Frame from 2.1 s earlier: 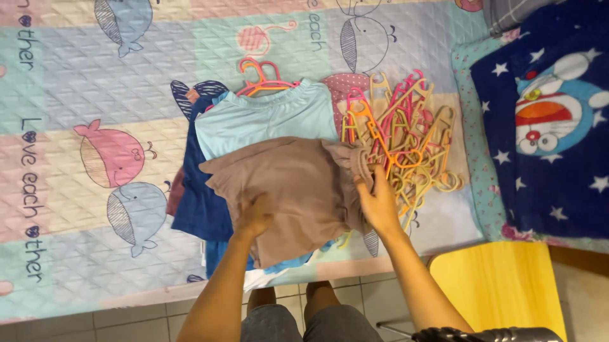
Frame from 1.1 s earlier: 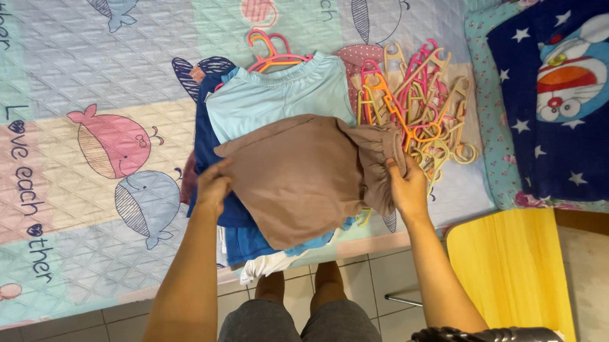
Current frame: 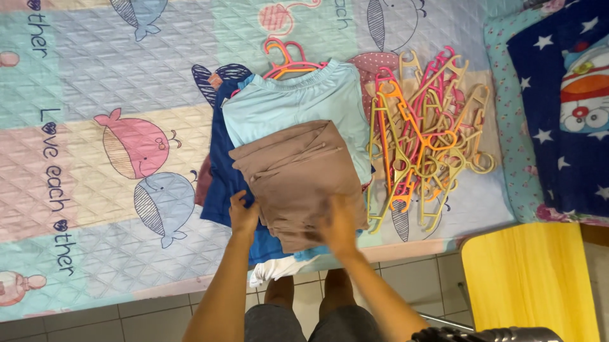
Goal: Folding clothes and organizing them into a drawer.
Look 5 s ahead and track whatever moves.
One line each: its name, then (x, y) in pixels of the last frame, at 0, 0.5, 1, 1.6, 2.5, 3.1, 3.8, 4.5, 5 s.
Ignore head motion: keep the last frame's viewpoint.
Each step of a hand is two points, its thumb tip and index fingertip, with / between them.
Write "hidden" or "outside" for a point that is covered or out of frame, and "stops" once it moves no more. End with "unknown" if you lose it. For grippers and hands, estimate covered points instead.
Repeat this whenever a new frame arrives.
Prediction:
brown shorts: (300, 184) (302, 177) (293, 186) (289, 181) (283, 157) (275, 154) (282, 148) (341, 189) (443, 227)
left hand: (257, 202)/(242, 192) (314, 238)/(314, 205) (283, 231)/(282, 213) (253, 223)/(263, 216) (238, 154)/(230, 156) (313, 123)/(308, 114) (297, 99)/(294, 85) (308, 161)/(318, 157) (473, 192)/(452, 180)
right hand: (323, 217)/(326, 194) (345, 211)/(349, 210) (340, 224)/(359, 204) (358, 218)/(336, 202) (306, 121)/(321, 123) (318, 143)/(328, 114) (316, 127)/(331, 124) (381, 219)/(384, 221) (478, 289)/(480, 270)

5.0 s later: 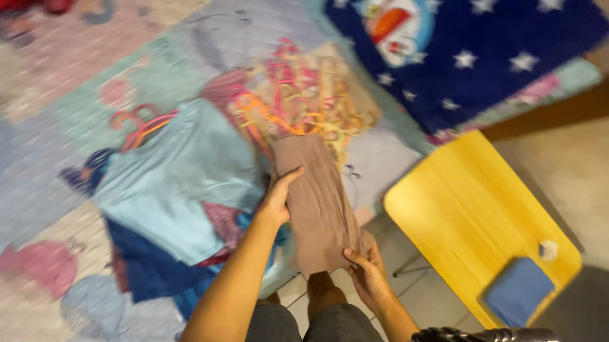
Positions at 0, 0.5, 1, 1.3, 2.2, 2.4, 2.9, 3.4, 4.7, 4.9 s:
brown shorts: (317, 204) (448, 199) (463, 193) (469, 195) (427, 197) stops
light blue shorts: (181, 179) (181, 179) (181, 179) (181, 179) (184, 168) (185, 165) (194, 216) (228, 260) (218, 258) (232, 252)
pink plastic hanger: (145, 128) (145, 128) (145, 128) (145, 128) (145, 128) (145, 128) (165, 168) (177, 235) (162, 260) (163, 227)
left hand: (301, 168)/(296, 162) (466, 178)/(459, 156) (431, 174)/(438, 157) (340, 195)/(342, 179) (195, 195)/(192, 188) (195, 186)/(191, 185) (168, 266)/(178, 258) (176, 267)/(176, 270) (93, 272)/(90, 262) (128, 255)/(131, 256)
right hand: (346, 252)/(354, 229) (434, 247)/(439, 240) (444, 239)/(452, 240) (432, 237)/(457, 234) (223, 203)/(222, 190) (216, 200)/(217, 189) (213, 190)/(217, 180) (185, 224)/(176, 210) (219, 250)/(238, 251) (233, 232)/(237, 242)

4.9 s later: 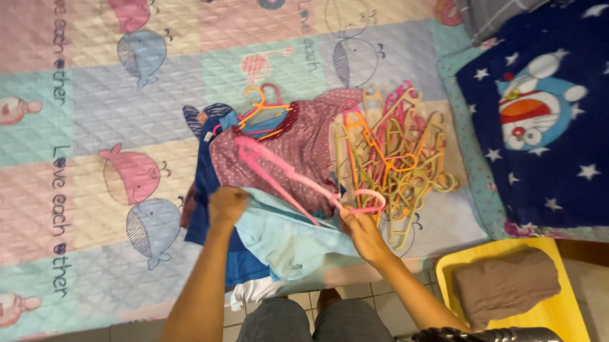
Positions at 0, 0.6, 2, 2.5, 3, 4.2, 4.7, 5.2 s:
light blue shorts: (288, 237) (304, 231) (368, 211) (300, 203) (287, 192) (338, 201) (307, 210) (320, 204)
pink plastic hanger: (300, 182) (434, 146) (386, 126) stops
left hand: (242, 192)/(240, 194) (292, 250)/(297, 216) (352, 258)/(377, 209) (271, 178)/(274, 151) (208, 190)/(218, 178) (281, 191)/(296, 194) (233, 184)/(247, 187) (319, 204)/(333, 211)
right hand: (344, 214)/(340, 225) (452, 155)/(434, 150) (310, 205)/(301, 198) (304, 208)/(296, 201) (351, 155)/(349, 144) (382, 165)/(380, 162) (392, 204)/(394, 191) (308, 204)/(302, 201)

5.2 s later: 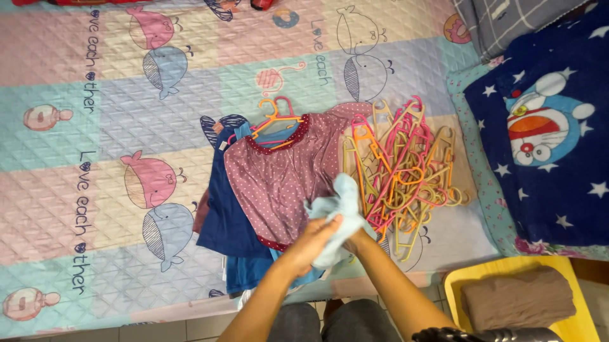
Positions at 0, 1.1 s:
light blue shorts: (338, 220) (360, 237)
left hand: (339, 220)/(352, 228) (352, 268)/(359, 289)
right hand: (324, 219)/(318, 216) (337, 208)/(329, 203)

